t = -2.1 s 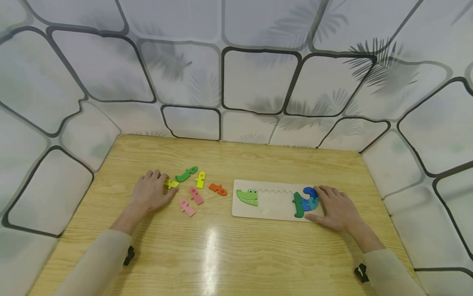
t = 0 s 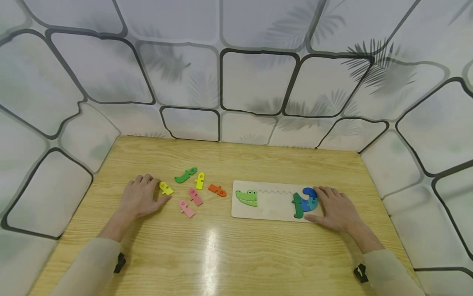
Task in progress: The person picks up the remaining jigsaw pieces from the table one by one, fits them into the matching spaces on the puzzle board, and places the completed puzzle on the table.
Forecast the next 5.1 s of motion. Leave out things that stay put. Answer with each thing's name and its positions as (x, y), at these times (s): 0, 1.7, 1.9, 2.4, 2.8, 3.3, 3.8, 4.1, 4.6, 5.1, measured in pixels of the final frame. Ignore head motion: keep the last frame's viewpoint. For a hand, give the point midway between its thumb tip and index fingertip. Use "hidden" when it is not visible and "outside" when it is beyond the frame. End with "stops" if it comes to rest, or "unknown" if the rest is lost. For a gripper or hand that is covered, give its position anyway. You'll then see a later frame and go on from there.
yellow puzzle piece: (166, 188) (185, 185) (190, 185) (201, 187) (209, 186) (218, 188) (227, 192) (233, 193) (244, 196) (250, 197)
left hand: (164, 189) (184, 185) (189, 185) (201, 184) (208, 185) (218, 187) (228, 190) (233, 192) (244, 195) (250, 197)

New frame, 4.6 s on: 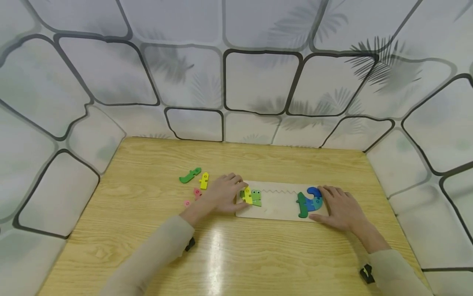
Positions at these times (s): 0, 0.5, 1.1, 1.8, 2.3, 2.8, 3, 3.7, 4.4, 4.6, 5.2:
yellow puzzle piece: (248, 196) (254, 197) (260, 199) stops
left hand: (248, 195) (254, 197) (260, 198) stops

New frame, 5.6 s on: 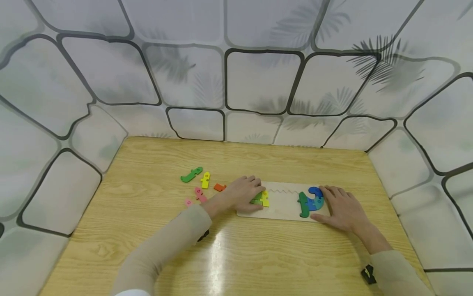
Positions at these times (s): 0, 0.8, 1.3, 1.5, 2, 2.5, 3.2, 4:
left hand: (264, 198) (250, 194) (239, 190) (235, 188) (220, 178) (207, 173) (199, 173) (195, 174)

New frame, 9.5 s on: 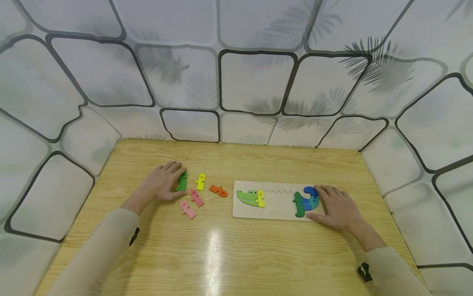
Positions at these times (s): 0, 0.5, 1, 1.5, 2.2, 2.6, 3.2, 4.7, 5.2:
long green puzzle piece: (183, 181) (180, 182) (179, 182) (180, 181) (191, 181) (200, 182) (212, 183) (237, 190) (243, 191)
left hand: (187, 180) (182, 181) (181, 181) (182, 181) (194, 180) (203, 181) (215, 183) (239, 190) (245, 191)

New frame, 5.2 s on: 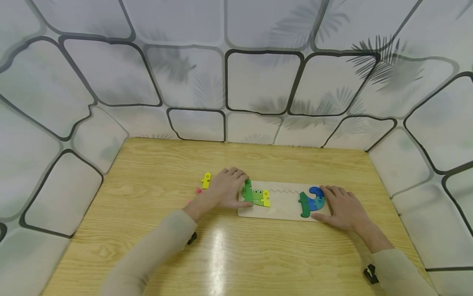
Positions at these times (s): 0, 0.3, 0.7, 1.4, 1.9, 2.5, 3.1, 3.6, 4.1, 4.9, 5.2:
long green puzzle piece: (248, 191) (253, 192) (259, 194) (268, 197) (272, 199) stops
left hand: (251, 190) (256, 192) (262, 194) (269, 197) (273, 199) stops

